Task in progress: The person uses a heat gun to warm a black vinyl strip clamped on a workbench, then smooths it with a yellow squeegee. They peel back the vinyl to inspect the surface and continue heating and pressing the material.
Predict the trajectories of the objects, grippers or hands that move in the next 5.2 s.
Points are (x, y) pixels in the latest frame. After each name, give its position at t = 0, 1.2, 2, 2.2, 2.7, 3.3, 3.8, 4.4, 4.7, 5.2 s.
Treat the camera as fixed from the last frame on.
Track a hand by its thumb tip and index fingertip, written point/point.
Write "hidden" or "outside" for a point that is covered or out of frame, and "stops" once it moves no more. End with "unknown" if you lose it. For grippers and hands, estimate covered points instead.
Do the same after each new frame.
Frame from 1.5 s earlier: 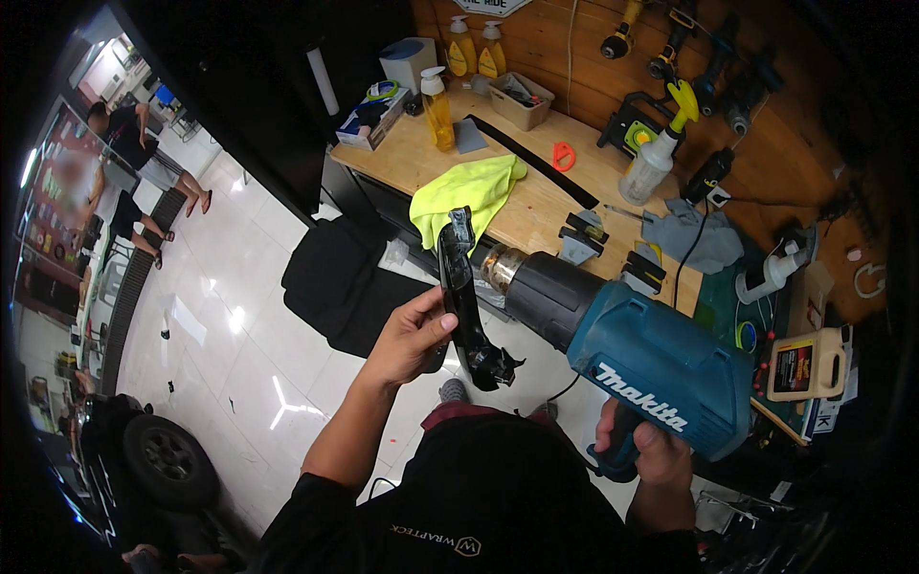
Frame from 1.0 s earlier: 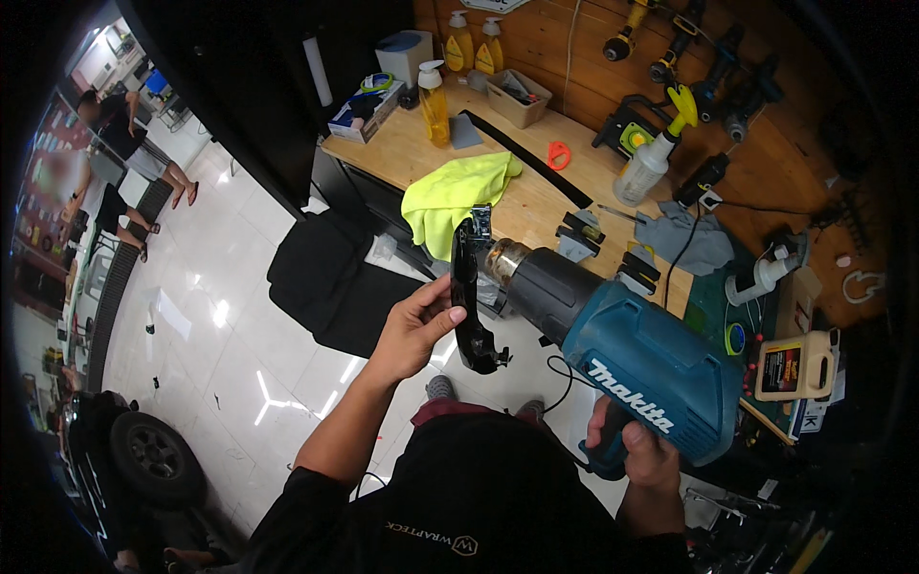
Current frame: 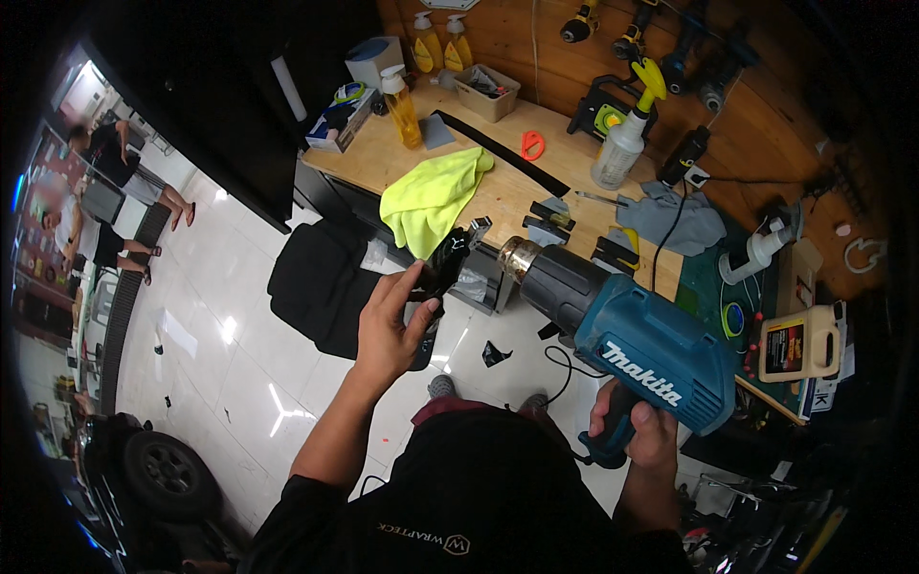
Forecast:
teal Makita heat gun: (639, 339) (686, 286) stops
black and chrome car door handle: (438, 280) (514, 361) (554, 345) (553, 343) (532, 361) (532, 373) (541, 376) (538, 390) (535, 372) (516, 343)
left hand: (433, 304)/(422, 263) (509, 385)/(509, 349) (541, 385)/(540, 351) (539, 385)/(536, 355) (518, 334)/(542, 324) (516, 354)/(537, 349) (519, 358)/(541, 350) (512, 381)/(530, 358) (507, 397)/(524, 339) (509, 368)/(499, 327)
right hand: (637, 405)/(614, 380) (670, 322)/(690, 303) (530, 398)/(541, 348) (533, 393)/(539, 353) (506, 399)/(521, 372) (510, 402)/(526, 382) (522, 393)/(529, 364) (526, 383)/(536, 336) (512, 386)/(509, 360) (534, 368)/(540, 338)

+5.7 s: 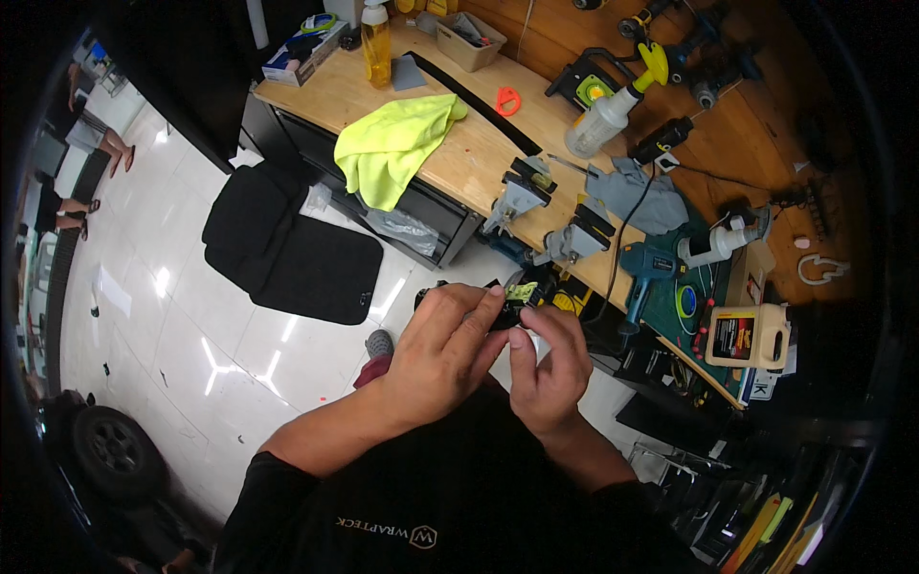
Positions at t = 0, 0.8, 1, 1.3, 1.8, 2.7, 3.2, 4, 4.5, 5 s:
black and chrome car door handle: (505, 307) (512, 318) (513, 318) (508, 325) (502, 329) (480, 338) (473, 352) (463, 359) stops
left hand: (496, 337)/(502, 289) (500, 344)/(511, 305) (501, 343)/(514, 305) (497, 351)/(505, 309) (494, 353)/(498, 312) (480, 356)/(478, 323) (474, 364)/(476, 341) (464, 368)/(462, 350) (466, 361)/(461, 347) (462, 357)/(458, 351)
right hand: (513, 331)/(526, 312) (526, 328)/(524, 321) (528, 324)/(526, 317) (523, 326)/(527, 317) (510, 338)/(514, 324) (492, 344)/(495, 334) (487, 352)/(485, 345) (477, 359)/(475, 349) (480, 358)/(482, 348) (472, 359)/(473, 348)

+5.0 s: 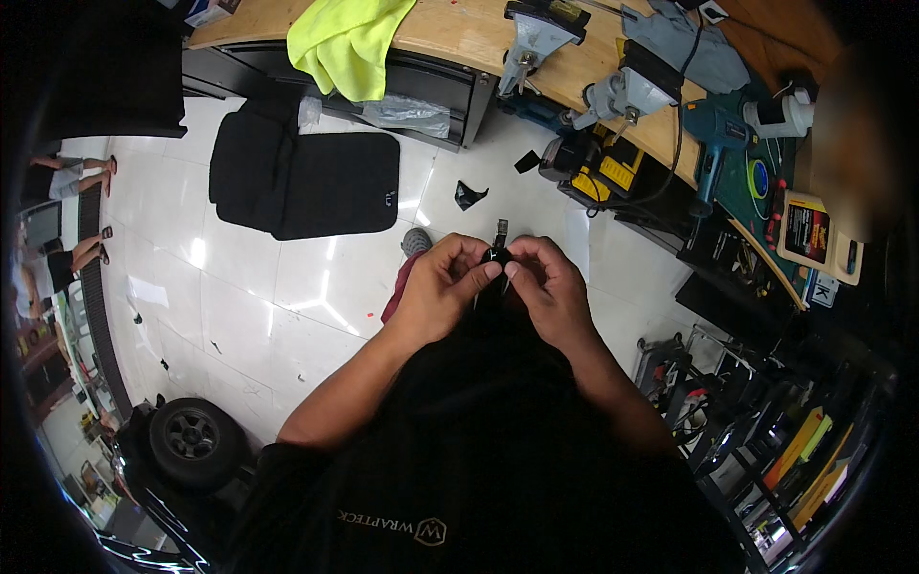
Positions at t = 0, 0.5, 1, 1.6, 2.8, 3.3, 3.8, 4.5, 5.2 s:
black and chrome car door handle: (495, 268) (487, 267) (483, 270) (484, 277) (501, 282) (504, 275) (523, 249) (521, 232) (484, 227)
left hand: (496, 269)/(491, 260) (490, 262)/(486, 245) (489, 252)/(485, 239) (492, 265)/(482, 247) (486, 312)/(503, 212) (446, 226)/(506, 192) (470, 228)/(512, 199) (501, 206)/(514, 184) (450, 140)/(527, 153)
right hand: (511, 267)/(510, 252) (499, 257)/(497, 246) (495, 253)/(490, 232) (497, 258)/(492, 241) (553, 273)/(540, 224) (528, 258)/(531, 208) (550, 245)/(544, 199) (551, 228)/(543, 187) (596, 154)/(579, 114)

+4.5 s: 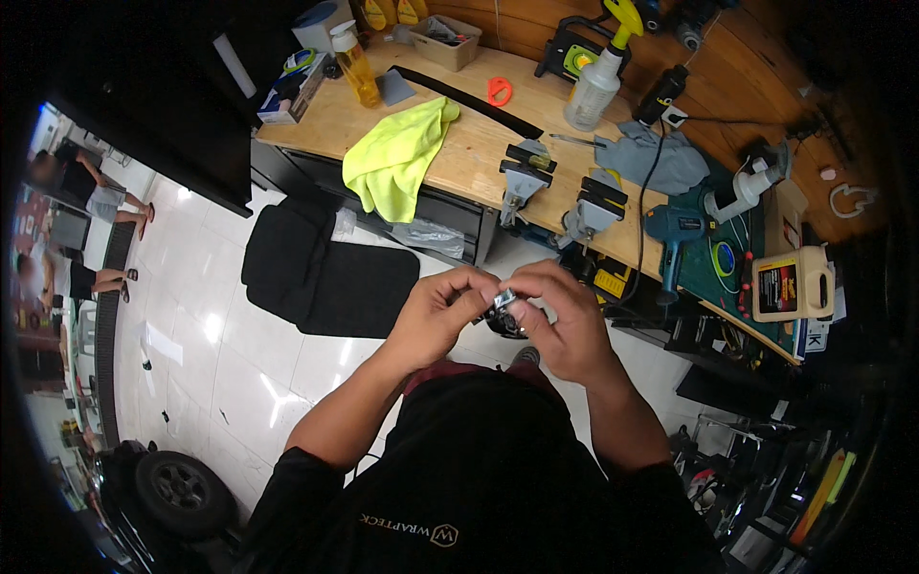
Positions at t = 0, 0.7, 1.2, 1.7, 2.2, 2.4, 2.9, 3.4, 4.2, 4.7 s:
black and chrome car door handle: (501, 313) (480, 313) (499, 328) (492, 335) (500, 355) (498, 363) (483, 312) (449, 311) (405, 309) (412, 319)
left hand: (490, 298)/(500, 286) (461, 259)/(508, 267) (487, 276)/(522, 287) (478, 282)/(511, 296) (484, 303)/(514, 321) (491, 312)/(507, 328) (481, 309)/(483, 280) unknown
right hand: (516, 307)/(510, 284) (546, 264)/(539, 239) (531, 283)/(523, 278) (516, 296)/(505, 284) (525, 296)/(510, 289) (521, 304)/(515, 290) (544, 312)/(541, 291) (498, 321)/(490, 301) (618, 277)/(617, 272) (558, 377)/(552, 379)

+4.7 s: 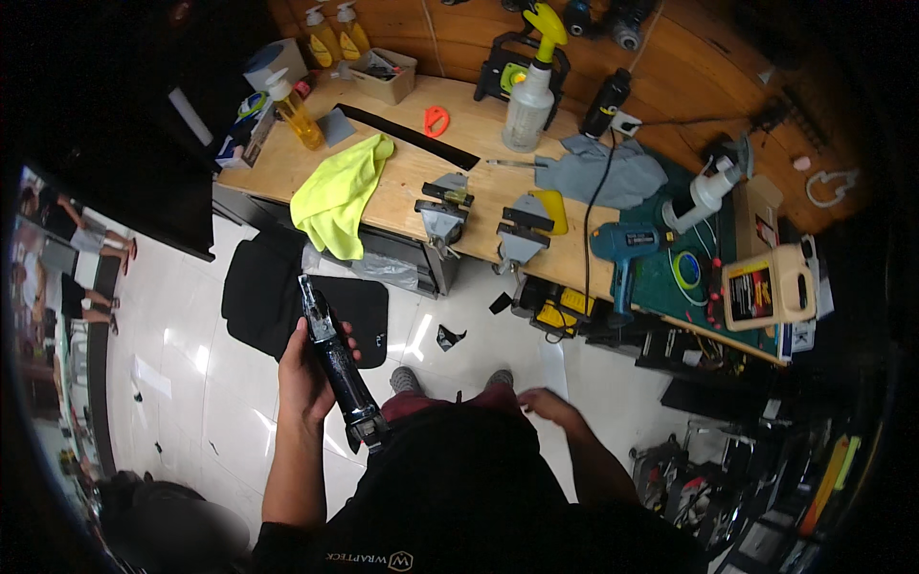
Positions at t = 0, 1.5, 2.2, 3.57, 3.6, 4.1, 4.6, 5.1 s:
black and chrome car door handle: (337, 362) (341, 265) (325, 262) (349, 261) (348, 262) (355, 264) (358, 263) (358, 278)
slim metal utility knife: hidden (364, 275) (342, 275) (353, 282) (354, 282) (352, 286) (355, 280) (364, 279)
left hand: (300, 318)/(332, 312) (310, 228)/(348, 222) (294, 240)/(330, 225) (320, 253)/(356, 244) (319, 253)/(356, 245) (328, 255)/(363, 248) (331, 250)/(359, 243) (339, 254)/(366, 242)
right hand: (519, 402)/(514, 404) (372, 304)/(378, 288) (355, 304)/(356, 276) (363, 310)/(355, 294) (362, 309)/(355, 292) (359, 319)/(359, 298) (361, 314)/(363, 291) (376, 309)/(377, 286)

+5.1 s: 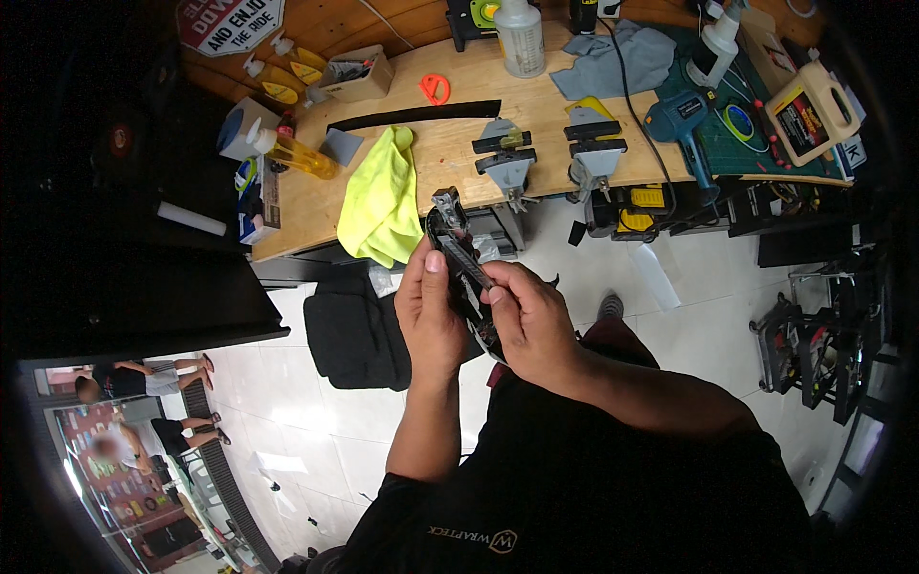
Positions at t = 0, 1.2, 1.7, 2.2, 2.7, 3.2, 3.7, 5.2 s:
black and chrome car door handle: (462, 270) (469, 269) (442, 262) (449, 260) (456, 258) (460, 253) (462, 247) (476, 250)
slim metal utility knife: (468, 267) (474, 264) (464, 276) (471, 280) (470, 280) (472, 282) (474, 277) (487, 275)
left hand: (431, 255)/(450, 229) (433, 247)/(459, 232) (397, 261)/(432, 227) (409, 266)/(443, 227) (415, 265)/(449, 230) (420, 263)/(455, 233) (428, 256)/(463, 227) (441, 256)/(474, 233)
right hand: (496, 292)/(485, 268) (494, 285)/(479, 271) (501, 301)/(482, 268) (503, 319)/(489, 267) (503, 310)/(487, 265) (503, 312)/(488, 275) (502, 309)/(488, 273) (514, 307)/(501, 269)

